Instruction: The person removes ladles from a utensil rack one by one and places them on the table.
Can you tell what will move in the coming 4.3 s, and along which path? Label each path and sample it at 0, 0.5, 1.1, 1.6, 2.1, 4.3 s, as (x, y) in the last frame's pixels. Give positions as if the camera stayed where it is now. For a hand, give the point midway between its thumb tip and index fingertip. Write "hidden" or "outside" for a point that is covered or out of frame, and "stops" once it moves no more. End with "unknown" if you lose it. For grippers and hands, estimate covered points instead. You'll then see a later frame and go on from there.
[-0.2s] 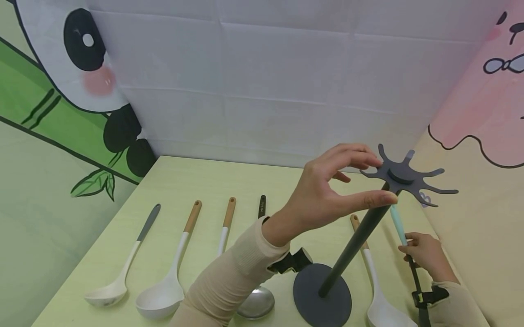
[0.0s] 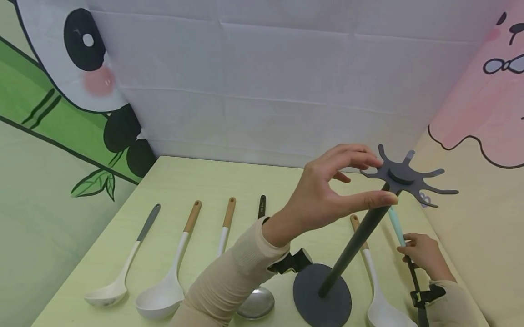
right hand: (392, 242) (387, 244) (385, 246) (384, 248) (382, 250) unknown

